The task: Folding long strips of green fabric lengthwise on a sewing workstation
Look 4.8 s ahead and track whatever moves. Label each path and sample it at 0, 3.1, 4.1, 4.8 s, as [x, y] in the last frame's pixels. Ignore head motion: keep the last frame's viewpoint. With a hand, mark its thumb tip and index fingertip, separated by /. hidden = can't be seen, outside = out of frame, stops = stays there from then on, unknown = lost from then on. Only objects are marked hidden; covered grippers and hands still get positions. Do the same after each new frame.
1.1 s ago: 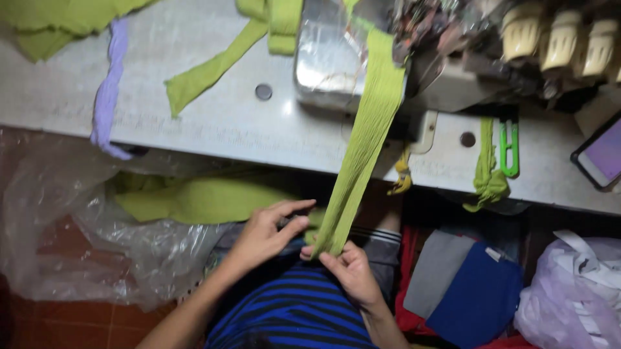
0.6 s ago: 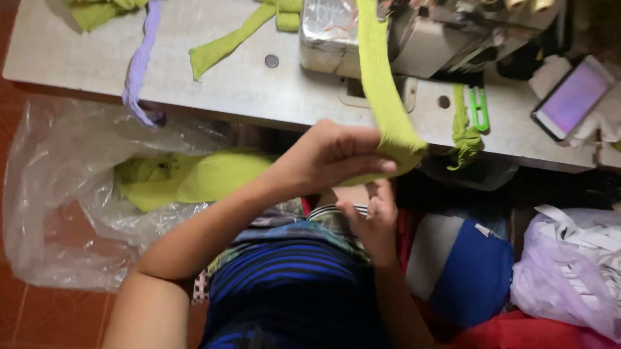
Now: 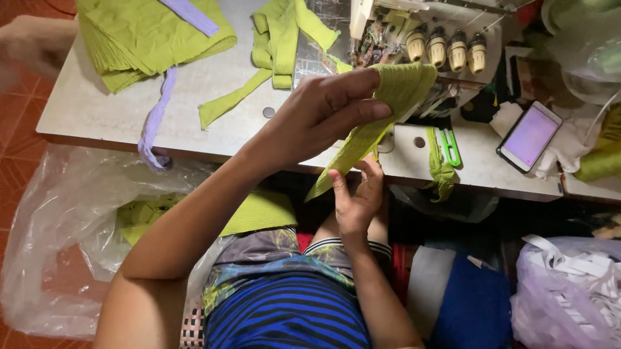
long green fabric strip: [400, 92] [343, 88] [334, 81] [347, 98]
left hand: [386, 108]/[350, 115] outside [340, 65]/[344, 23] [350, 94]/[350, 37]
right hand: [335, 173]/[358, 164] [341, 146]/[348, 160] [328, 125]/[315, 134] [356, 127]/[336, 147]

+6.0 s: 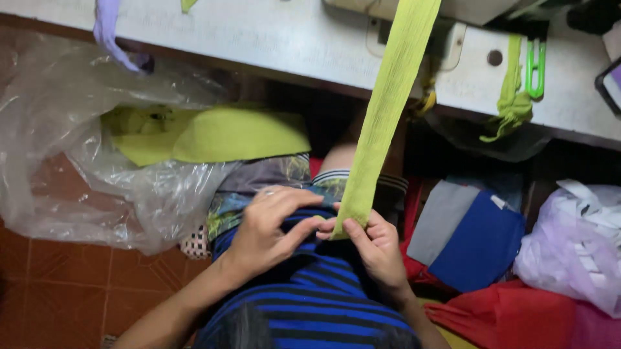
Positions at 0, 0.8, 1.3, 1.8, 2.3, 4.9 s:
long green fabric strip: [388, 102] [372, 138] [379, 147] [379, 146] [377, 152] [413, 45]
left hand: [319, 219]/[321, 201] [352, 223]/[360, 228] [358, 233]/[363, 224] [359, 234]/[367, 218] [363, 241]/[379, 216] unknown
right hand: [345, 221]/[334, 205] [368, 256]/[375, 256] [356, 261]/[361, 266] [356, 256]/[358, 257] [397, 260]/[377, 240] [370, 162]/[384, 182]

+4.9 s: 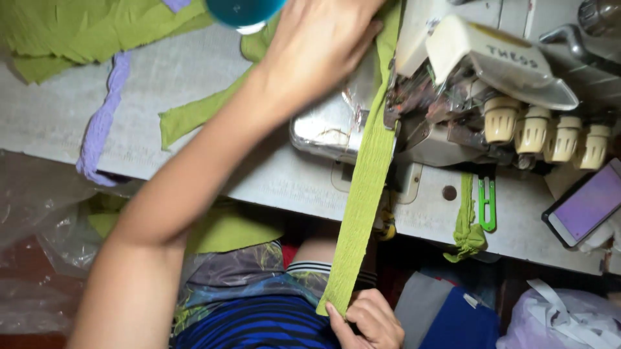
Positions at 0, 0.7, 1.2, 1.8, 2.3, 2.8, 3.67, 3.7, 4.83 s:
long green fabric strip: [369, 184] [368, 161] [374, 107] [377, 72] [362, 66] [344, 70] [338, 47] [338, 47] [372, 56]
right hand: [325, 297]/[337, 320] [364, 210]/[362, 227] [383, 154]/[369, 181] [375, 204]/[362, 222] [378, 206]/[365, 231] [387, 179]/[406, 166] [420, 161]/[422, 164] [420, 165]/[422, 168] [412, 131]/[410, 136]

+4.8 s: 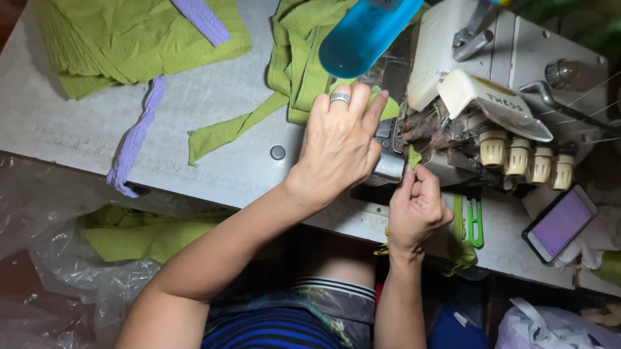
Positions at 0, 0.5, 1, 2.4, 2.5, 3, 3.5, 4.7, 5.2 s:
long green fabric strip: [384, 103] [369, 100] stops
long green fabric strip: hidden [242, 255] [230, 246] [402, 236] [389, 225] [373, 222] [353, 218] [367, 200] [359, 193]
left hand: [371, 137]/[384, 89] [259, 231]/[248, 233] [213, 257]/[202, 252] [359, 115]/[344, 124] [347, 117]/[349, 128] [351, 133]/[326, 128] [346, 124]/[336, 124] [348, 203]/[365, 198] [337, 169]/[375, 172]
right hand: [415, 166]/[413, 170] [381, 241]/[391, 250] [267, 274]/[267, 273] unknown

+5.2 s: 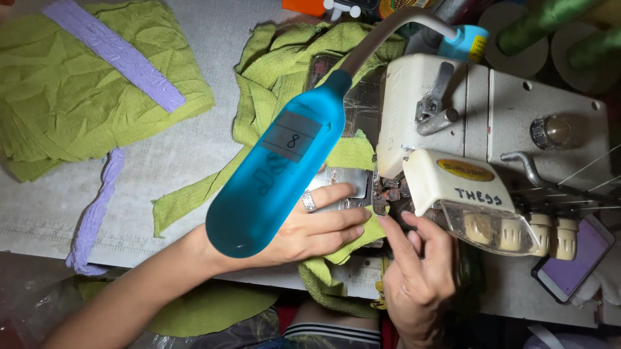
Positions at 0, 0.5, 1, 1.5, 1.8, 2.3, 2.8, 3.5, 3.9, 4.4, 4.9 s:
long green fabric strip: [344, 250] [349, 251] [334, 243] [354, 274] [353, 245] [365, 269] [352, 279] [341, 308] [339, 329] outside outside
left hand: [321, 222]/[361, 225] [326, 216]/[365, 221] [326, 172]/[357, 170] [357, 207]/[356, 177] [337, 209]/[350, 182] [345, 266]/[371, 227] [337, 254]/[375, 214] outside outside outside outside
right hand: [417, 235]/[382, 217] [416, 240]/[380, 223] [409, 255]/[392, 248] [331, 294]/[374, 265] [340, 315]/[355, 286] outside/[365, 324] outside outside outside outside outside

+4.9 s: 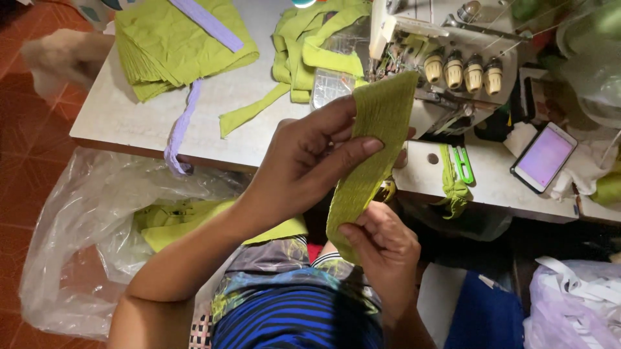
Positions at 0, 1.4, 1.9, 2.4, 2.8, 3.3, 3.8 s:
long green fabric strip: [376, 141] [363, 188] [364, 155] [366, 155] [360, 146] [328, 124] [362, 114]
left hand: [376, 145]/[395, 105] [364, 100]/[356, 85] [365, 55]/[361, 33] unknown
right hand: [344, 227]/[349, 213] [361, 347]/outside [343, 287]/[339, 278] [356, 231]/[349, 229] [358, 185]/[351, 184] [327, 136]/[325, 148] [372, 145]/[362, 148]

